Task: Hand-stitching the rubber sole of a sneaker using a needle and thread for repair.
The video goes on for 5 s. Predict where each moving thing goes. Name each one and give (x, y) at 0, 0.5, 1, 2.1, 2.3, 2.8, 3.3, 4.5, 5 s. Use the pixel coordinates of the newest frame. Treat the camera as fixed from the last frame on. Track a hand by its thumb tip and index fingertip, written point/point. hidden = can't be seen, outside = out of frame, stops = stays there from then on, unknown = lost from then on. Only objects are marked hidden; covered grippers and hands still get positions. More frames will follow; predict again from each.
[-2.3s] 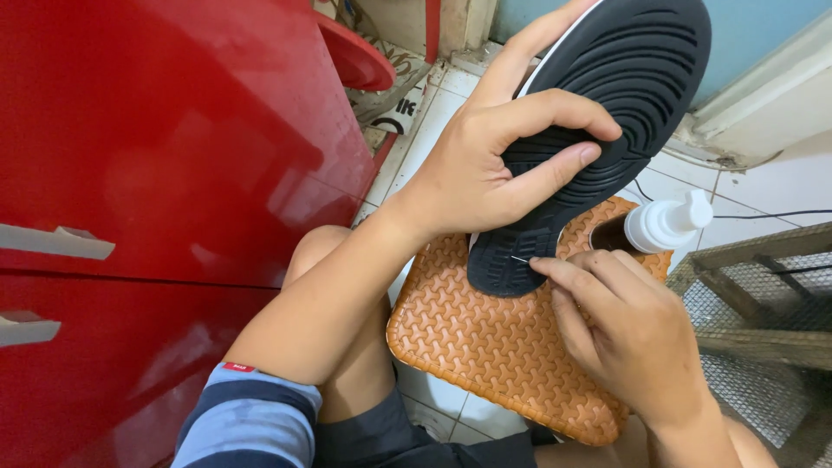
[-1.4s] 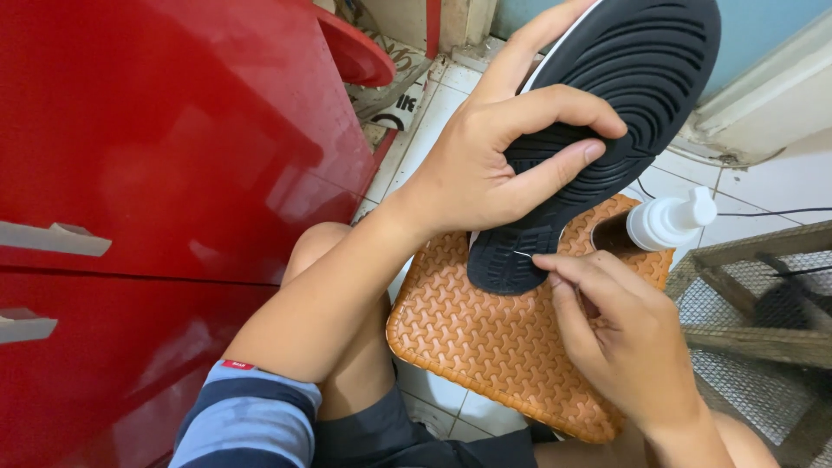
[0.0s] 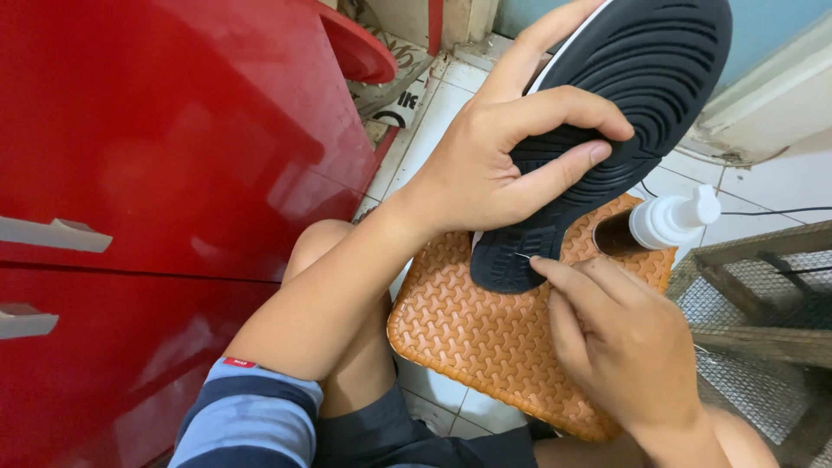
black-soled sneaker: (599, 134) (598, 129) (589, 124) (571, 122) (568, 118) (569, 119) (575, 123) (579, 124) (585, 128)
thin metal hooked needle tool: (525, 256) (529, 254) (541, 257) (539, 252) (537, 257) (542, 248) (536, 256) (548, 248) (541, 259)
left hand: (601, 140)/(623, 132) (598, 136)/(618, 126) (592, 126)/(610, 119) (573, 106)/(590, 107) (570, 102)/(586, 104) (570, 102)/(586, 104) (573, 109)/(593, 109) (578, 113)/(596, 115) (585, 118)/(601, 117)
right hand: (563, 286)/(537, 261) (564, 283)/(541, 259) (576, 292)/(549, 265) (575, 285)/(548, 260) (571, 284)/(546, 264) (574, 274)/(550, 256) (566, 284)/(541, 264) (580, 277)/(557, 256) (575, 285)/(546, 269)

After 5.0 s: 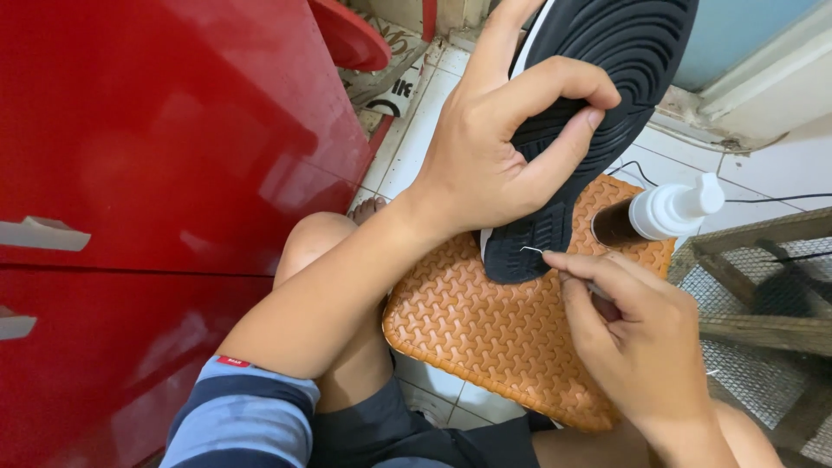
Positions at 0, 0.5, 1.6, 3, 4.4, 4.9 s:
black-soled sneaker: (584, 113) (585, 107) (616, 119) (597, 118) (611, 118) (603, 123)
thin metal hooked needle tool: (538, 251) (632, 245) (649, 228) (547, 257) (523, 256) (516, 250)
left hand: (584, 103)/(601, 102) (611, 119)/(622, 105) (641, 188)/(648, 188) (610, 143)/(620, 145) (604, 119)/(633, 128) (592, 114)/(614, 123)
right hand: (573, 277)/(543, 261) (622, 241)/(623, 206) (638, 244)/(659, 198) (578, 277)/(560, 254) (568, 283)/(539, 257) (554, 284)/(529, 250)

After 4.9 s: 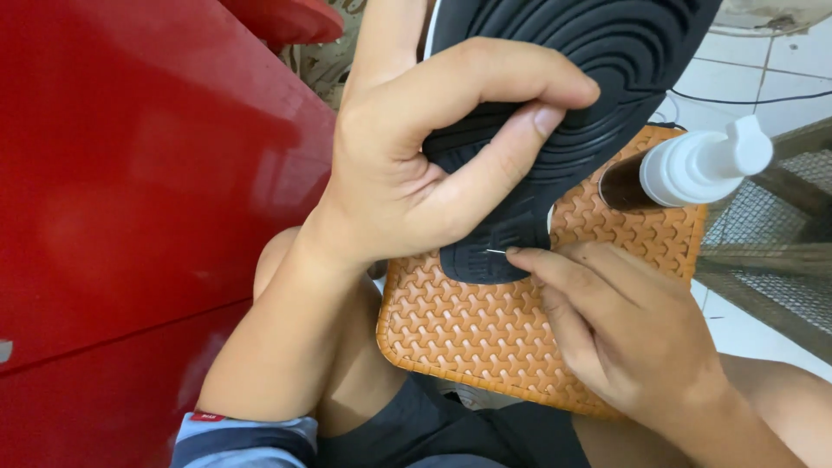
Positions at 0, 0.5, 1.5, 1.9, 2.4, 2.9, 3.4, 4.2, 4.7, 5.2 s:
left hand: (538, 94)/(576, 99) (536, 96)/(573, 91) (534, 96)/(571, 92) (542, 100)/(575, 100) (540, 102)/(577, 98) (544, 110)/(583, 104) (548, 110)/(580, 96) (544, 110)/(579, 100) (544, 113)/(580, 103) (545, 111)/(586, 113)

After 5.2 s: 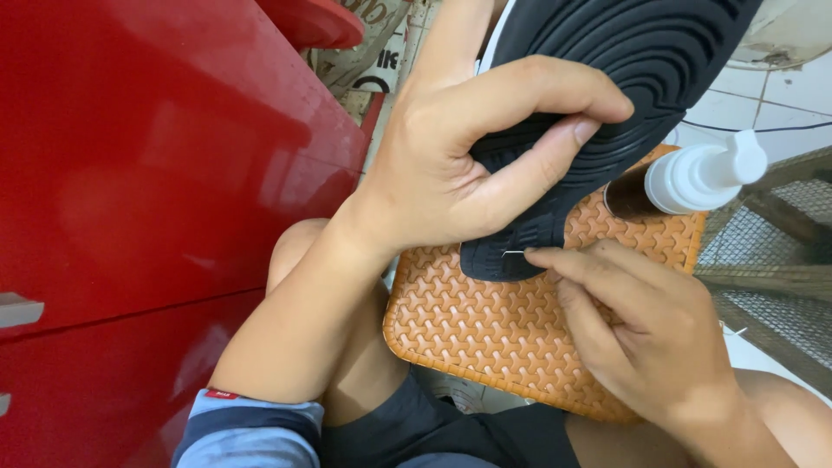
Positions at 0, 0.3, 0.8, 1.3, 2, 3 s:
black-soled sneaker: (593, 110) (586, 107) (591, 111) (589, 110) (586, 106) (547, 121)
thin metal hooked needle tool: (519, 252) (521, 246) (524, 249) (520, 248) (526, 251) (517, 275)
left hand: (577, 108)/(613, 112) (574, 102)/(609, 106) (574, 108)/(615, 114) (575, 107)/(613, 109) (575, 105)/(612, 107) (552, 65)/(574, 65)
right hand: (572, 277)/(532, 256) (572, 268)/(537, 250) (581, 268)/(540, 253) (572, 275)/(535, 252) (578, 266)/(544, 254) (545, 284)/(512, 236)

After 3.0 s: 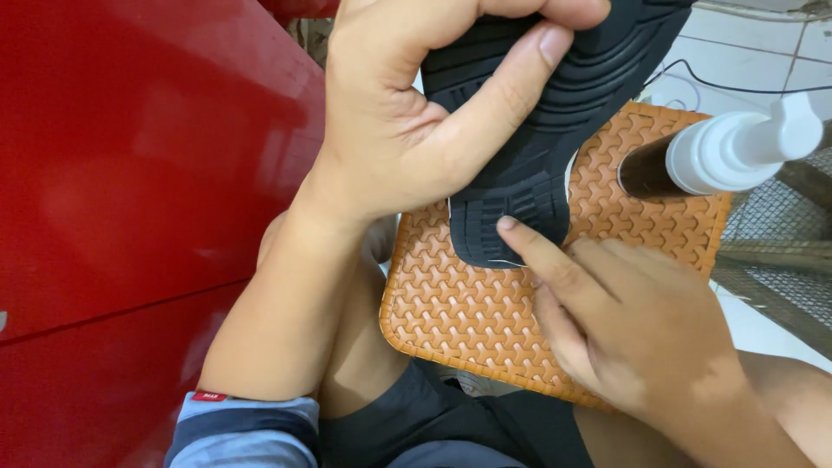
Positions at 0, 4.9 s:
thin metal hooked needle tool: (517, 265) (498, 259)
right hand: (550, 274)/(511, 223) (544, 271)/(516, 256)

